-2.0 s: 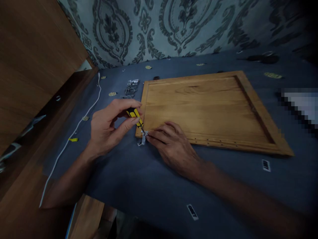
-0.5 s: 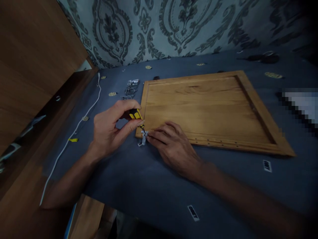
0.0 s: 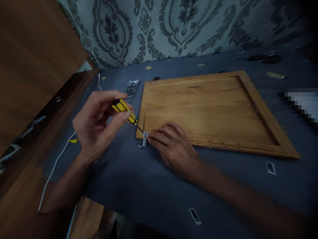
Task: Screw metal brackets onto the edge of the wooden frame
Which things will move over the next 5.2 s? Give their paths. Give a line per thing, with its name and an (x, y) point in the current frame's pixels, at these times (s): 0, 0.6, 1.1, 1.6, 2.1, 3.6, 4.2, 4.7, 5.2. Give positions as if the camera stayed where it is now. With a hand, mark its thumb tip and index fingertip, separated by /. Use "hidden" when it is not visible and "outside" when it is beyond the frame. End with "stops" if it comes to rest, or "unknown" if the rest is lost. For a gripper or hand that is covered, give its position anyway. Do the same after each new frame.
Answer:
yellow and black screwdriver: (128, 115) (133, 117) (136, 119) (138, 120) (138, 122) (134, 118) (139, 119) stops
left hand: (132, 113)/(130, 97) (135, 118)/(137, 102) (139, 120)/(138, 106) (140, 123)/(142, 108) (143, 121)/(145, 111) (134, 115)/(138, 99) (138, 118)/(144, 104) (141, 122)/(151, 109) (139, 121)/(150, 108)

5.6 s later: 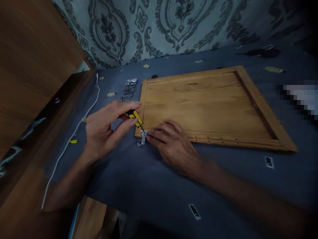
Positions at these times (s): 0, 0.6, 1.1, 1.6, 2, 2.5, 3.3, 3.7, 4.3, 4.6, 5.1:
yellow and black screwdriver: (137, 119) (136, 118) (136, 119) (126, 116) (130, 116) (134, 117) (134, 118) (134, 118) (134, 117) (132, 116) (128, 112)
left hand: (137, 118)/(147, 105) (138, 117)/(142, 109) (139, 116)/(139, 111) (125, 111)/(126, 97) (131, 114)/(133, 101) (136, 116)/(141, 105) (138, 119)/(143, 108) (138, 118)/(140, 108) (139, 117)/(138, 111) (139, 116)/(140, 108) (131, 111)/(133, 99)

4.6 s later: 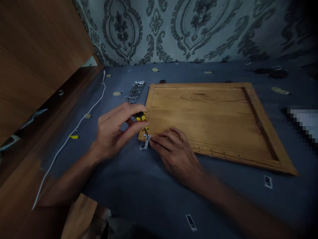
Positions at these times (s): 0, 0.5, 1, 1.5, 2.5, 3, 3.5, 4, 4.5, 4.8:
left hand: (149, 123)/(151, 115) (142, 117)/(147, 106) (142, 120)/(148, 107) (143, 120)/(149, 108) (146, 124)/(151, 114) (150, 127)/(151, 116) (149, 126)/(150, 117) (149, 127)/(154, 116) (146, 125)/(155, 115) (152, 129)/(156, 118)

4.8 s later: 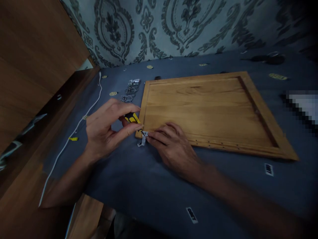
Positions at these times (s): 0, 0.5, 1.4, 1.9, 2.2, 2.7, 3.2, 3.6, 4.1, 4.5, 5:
yellow and black screwdriver: (136, 121) (134, 121) (135, 122) (135, 121) (137, 123) (137, 122) (130, 114) (134, 118) (136, 119) (136, 119) (137, 121)
left hand: (143, 123)/(145, 111) (139, 123)/(135, 107) (140, 124)/(134, 112) (139, 123)/(144, 107) (139, 127)/(151, 111) (140, 122)/(145, 114) (129, 113)/(135, 99) (135, 117)/(142, 104) (137, 118)/(143, 104) (138, 119)/(144, 107) (143, 124)/(145, 112)

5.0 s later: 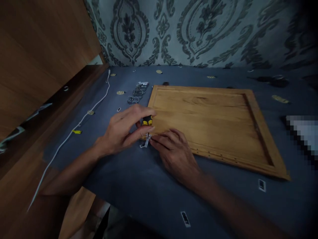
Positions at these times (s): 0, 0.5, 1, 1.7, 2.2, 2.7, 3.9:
yellow and black screwdriver: (148, 123) (145, 122) (145, 122) (143, 116) (146, 119) stops
left hand: (153, 128)/(157, 117) (152, 126)/(153, 112) (150, 123)/(156, 111) (144, 117)/(149, 102) (147, 121)/(154, 108) (150, 124)/(154, 110) (151, 124)/(150, 114)

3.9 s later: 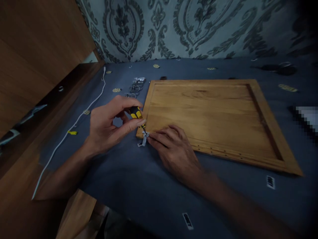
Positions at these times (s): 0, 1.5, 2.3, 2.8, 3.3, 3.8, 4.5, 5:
yellow and black screwdriver: (139, 118) (140, 117) (142, 119) (141, 117) (130, 111) (138, 117) stops
left hand: (145, 120)/(144, 110) (146, 119)/(147, 110) (149, 121)/(156, 105) (148, 119)/(154, 105) (134, 110)/(138, 90) (143, 117)/(151, 102) (146, 119)/(150, 108) (145, 119)/(147, 101)

